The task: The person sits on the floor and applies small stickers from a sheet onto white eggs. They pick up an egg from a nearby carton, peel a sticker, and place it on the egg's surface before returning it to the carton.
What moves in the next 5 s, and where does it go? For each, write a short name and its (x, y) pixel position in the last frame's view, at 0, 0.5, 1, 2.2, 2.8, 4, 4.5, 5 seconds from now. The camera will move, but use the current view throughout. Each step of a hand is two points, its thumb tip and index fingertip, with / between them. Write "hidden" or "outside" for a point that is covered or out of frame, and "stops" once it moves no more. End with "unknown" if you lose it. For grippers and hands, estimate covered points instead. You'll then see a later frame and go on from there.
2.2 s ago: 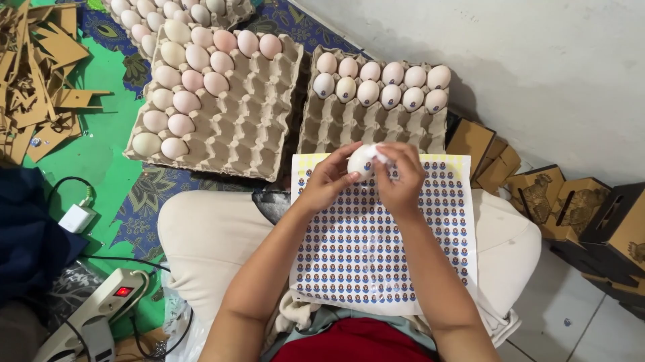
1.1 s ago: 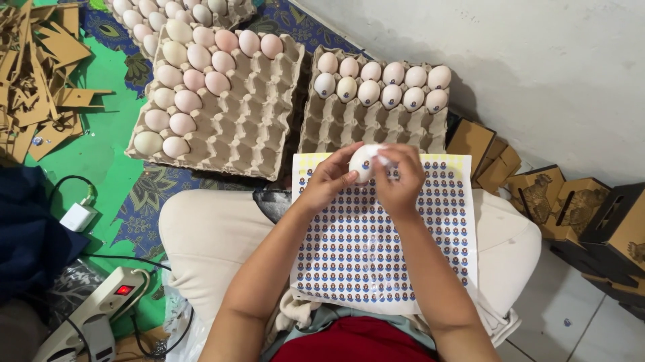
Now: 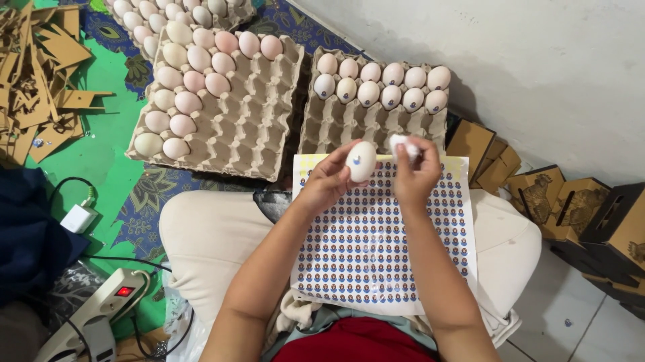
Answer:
cream-white egg: (361, 161) (345, 153) (342, 154) (443, 114) (433, 122) stops
white tissue wad: (402, 146) (388, 162) (385, 166) (456, 122) (440, 132) (401, 144) (374, 156) (366, 158)
left hand: (353, 169)/(360, 140) (331, 151)/(348, 132) (334, 155)/(347, 132) (360, 182)/(354, 157) (357, 178)/(353, 154) (319, 155)/(311, 152) (315, 143)/(316, 144) (303, 139)/(315, 144)
right hand: (399, 147)/(407, 141) (395, 160)/(388, 151) (391, 154)/(380, 152) (435, 117)/(455, 105) (428, 125)/(444, 114) (384, 135)/(382, 135) (355, 147)/(355, 145) (346, 153)/(353, 147)

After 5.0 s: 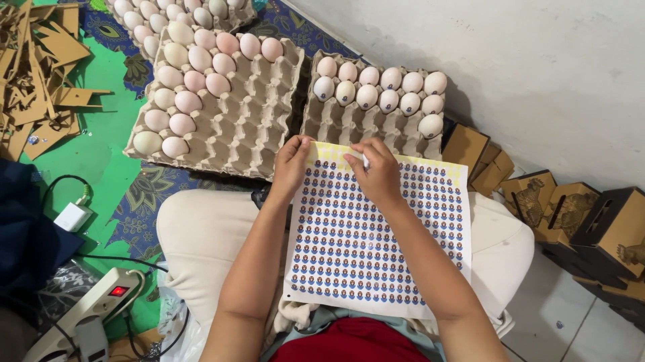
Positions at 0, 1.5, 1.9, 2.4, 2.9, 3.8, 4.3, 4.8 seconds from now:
pinkish-white egg: (218, 84) (267, 87) (346, 155) (355, 171) (357, 169) (354, 165) (355, 168) (288, 142)
white tissue wad: (365, 160) (380, 140) (374, 145) (369, 157) (364, 165) (364, 172) (362, 164) (391, 158)
left hand: (303, 140)/(314, 145) (283, 94)/(249, 70) (335, 147)/(350, 137) (344, 169)/(361, 151) (351, 174)/(364, 151) (348, 170)/(362, 146) (351, 172)/(367, 151) (309, 144)/(291, 126)
right hand: (345, 154)/(352, 148) (367, 139)/(374, 126) (378, 149)/(382, 136) (369, 159)/(367, 155) (359, 169)/(359, 165) (359, 171)/(355, 168) (357, 167)/(355, 163) (395, 153)/(389, 153)

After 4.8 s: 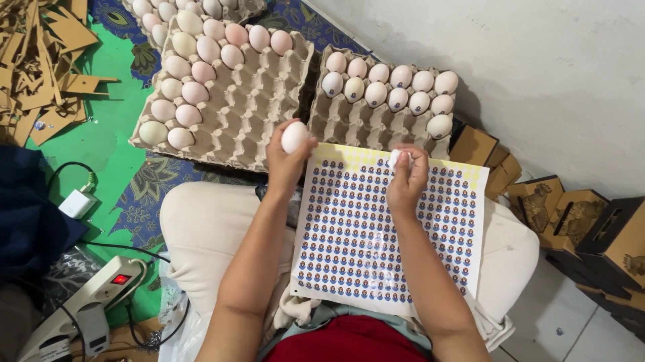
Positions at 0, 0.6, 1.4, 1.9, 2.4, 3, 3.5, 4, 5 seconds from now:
pinkish-white egg: (294, 138) (292, 139) (313, 146) (317, 145) (323, 148) (291, 132) (353, 160) stops
white tissue wad: (398, 158) (386, 153) (387, 135) (364, 148) (367, 150) (381, 160) (386, 157) (379, 161) (378, 164)
left hand: (315, 140)/(298, 122) (313, 143)/(298, 129) (338, 163)/(324, 135) (337, 158)/(329, 137) (340, 159)/(339, 148) (302, 131)/(293, 121) (349, 164)/(357, 138) stops
right hand: (403, 153)/(397, 152) (355, 164)/(367, 141) (365, 147)/(373, 157) (343, 164)/(346, 159) (343, 164)/(344, 161) (361, 155)/(361, 153) (361, 156)/(361, 156) (361, 159)/(359, 161) (357, 160)/(356, 160)

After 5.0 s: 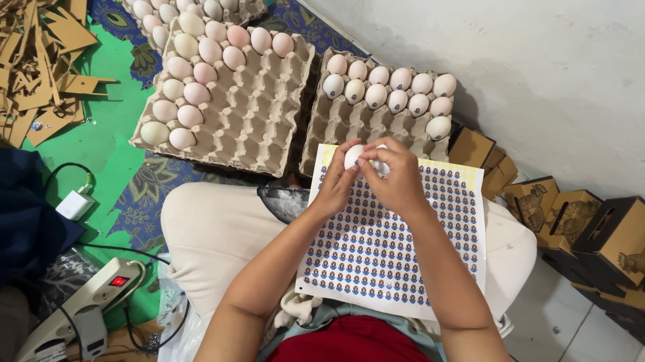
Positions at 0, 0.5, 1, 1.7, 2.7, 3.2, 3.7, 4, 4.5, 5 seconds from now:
white tissue wad: (381, 164) (379, 165) (392, 150) (377, 157) (371, 156) (376, 151) (379, 153) (381, 151) (369, 166) (373, 156)
right hand: (360, 160)/(359, 160) (360, 155)/(360, 153) (379, 144)/(387, 136) (370, 157)/(370, 159) (360, 159)/(362, 156) (373, 153)/(376, 151) (377, 156)/(381, 152) (377, 153)/(379, 151) (358, 165)/(362, 162) (367, 158)/(371, 157)

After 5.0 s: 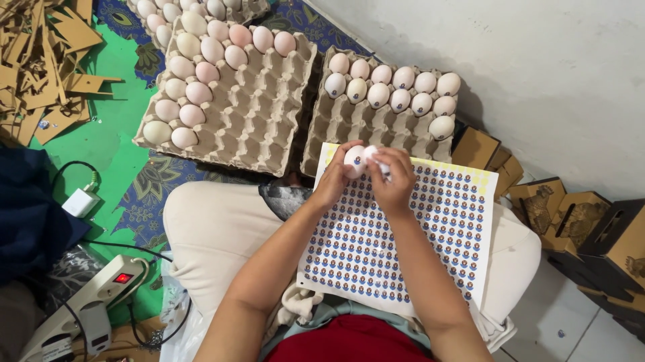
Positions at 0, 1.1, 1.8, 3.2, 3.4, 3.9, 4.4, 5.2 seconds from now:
white tissue wad: (374, 157) (389, 153) (373, 165) (381, 160) (373, 167) (387, 156) (372, 168) (375, 167)
right hand: (368, 158)/(372, 158) (386, 152)/(392, 140) (365, 161)/(366, 158) (375, 159)/(379, 156) (363, 162)/(366, 159) (380, 152)/(382, 151) (359, 166)/(361, 164) (362, 161)/(366, 160)

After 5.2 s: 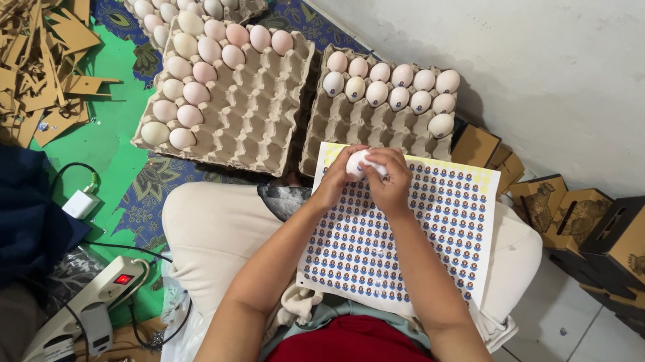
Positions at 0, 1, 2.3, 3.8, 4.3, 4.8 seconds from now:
white tissue wad: (374, 166) (373, 161) (377, 158) (381, 153) (377, 165) (383, 154)
right hand: (361, 161)/(365, 159) (365, 159)/(366, 157) (372, 159)/(374, 156) (374, 152)/(376, 151) (366, 162)/(369, 159) (376, 153)/(377, 152)

